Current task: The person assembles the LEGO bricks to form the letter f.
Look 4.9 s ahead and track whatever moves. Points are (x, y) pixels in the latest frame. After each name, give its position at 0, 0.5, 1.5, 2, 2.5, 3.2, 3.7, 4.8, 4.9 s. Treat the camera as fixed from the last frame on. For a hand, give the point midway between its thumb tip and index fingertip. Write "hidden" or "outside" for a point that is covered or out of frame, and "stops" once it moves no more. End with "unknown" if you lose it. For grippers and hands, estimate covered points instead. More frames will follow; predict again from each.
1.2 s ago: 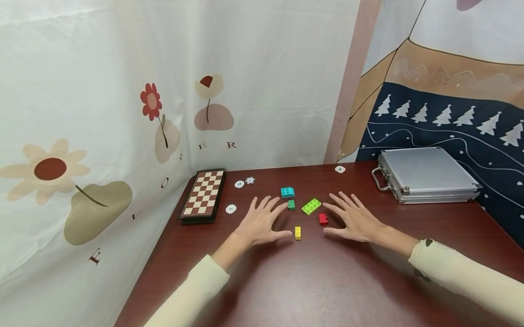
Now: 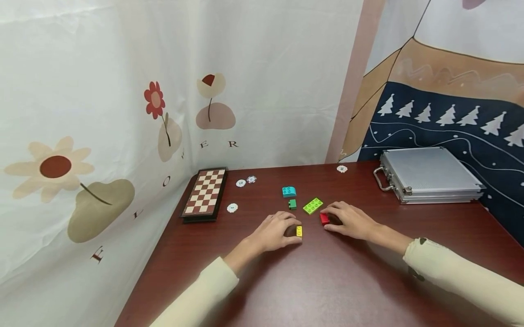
red LEGO brick: (325, 219) (325, 217) (325, 217) (321, 217) (311, 218) (301, 223) stops
right hand: (317, 221) (317, 218) (314, 220) (313, 218) (302, 220) (293, 225) stops

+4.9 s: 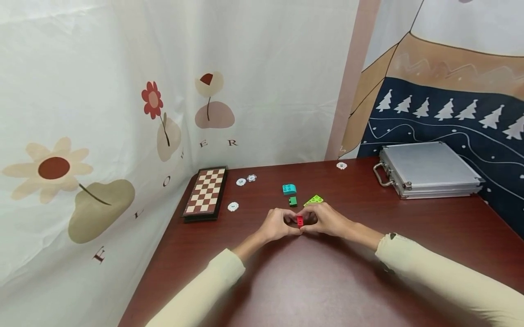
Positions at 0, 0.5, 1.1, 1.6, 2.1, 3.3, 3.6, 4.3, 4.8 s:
long lime green LEGO plate: (314, 200) (314, 200) (313, 203) (311, 203) (312, 203) (304, 212) (302, 216) stops
right hand: (292, 225) (296, 219) (305, 202) (307, 203) (304, 205) (296, 215) (294, 219) stops

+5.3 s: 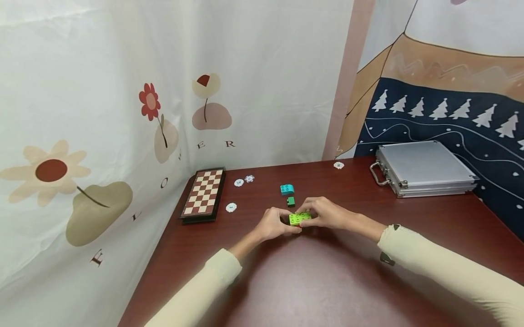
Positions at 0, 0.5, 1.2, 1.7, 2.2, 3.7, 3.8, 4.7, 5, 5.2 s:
small dark green LEGO brick: (291, 201) (291, 201) (291, 201) (291, 201) (300, 199) (317, 203) (317, 203) (313, 198) (307, 200) (304, 204)
right hand: (290, 222) (292, 209) (287, 199) (283, 201) (291, 201) (310, 204) (309, 204) (304, 200) (298, 203) (296, 207)

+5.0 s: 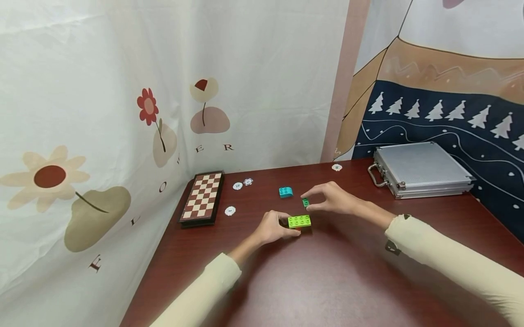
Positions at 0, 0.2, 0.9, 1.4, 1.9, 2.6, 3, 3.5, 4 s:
small dark green LEGO brick: (305, 203) (302, 206) (297, 215) stops
right hand: (297, 205) (294, 209) (290, 218) (287, 219) (288, 220) (287, 218) (289, 201) (289, 188) (284, 186)

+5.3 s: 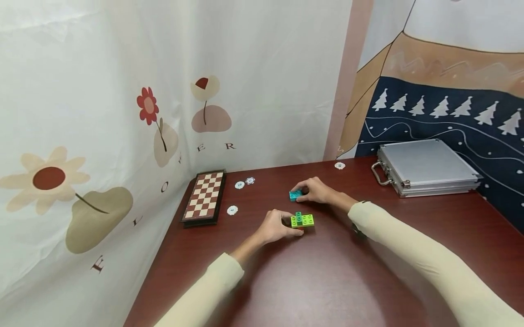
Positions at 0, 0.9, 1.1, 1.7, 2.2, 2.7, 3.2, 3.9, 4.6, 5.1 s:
small dark green LEGO brick: (299, 218) (299, 218) (299, 218) (299, 218) (300, 218) (300, 220) (300, 220) (300, 220) (301, 220) (303, 208)
turquoise LEGO brick: (296, 195) (312, 204) (316, 204) (312, 202) (306, 209) (304, 213) (304, 215) (305, 215) (305, 214) (307, 202)
left hand: (294, 227) (294, 229) (294, 228) (294, 229) (294, 230) (294, 229) (294, 229) (294, 229) (295, 225) (297, 211)
right hand: (287, 197) (304, 206) (307, 205) (303, 204) (298, 211) (295, 216) (294, 217) (295, 219) (297, 216) (299, 202)

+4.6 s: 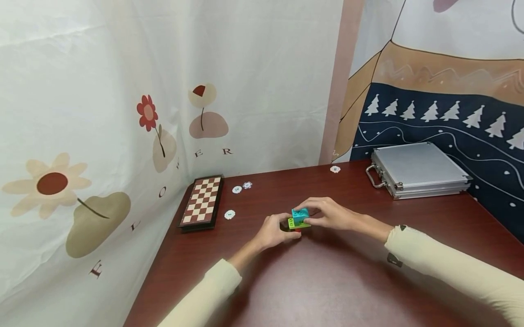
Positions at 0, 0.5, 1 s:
long lime green LEGO plate: (298, 224) (302, 215) (302, 206)
small dark green LEGO brick: (297, 223) (299, 210) (299, 201)
turquoise LEGO brick: (300, 215) (302, 204) (303, 196)
left hand: (292, 227) (293, 213) (293, 203)
right hand: (293, 218) (295, 205) (299, 199)

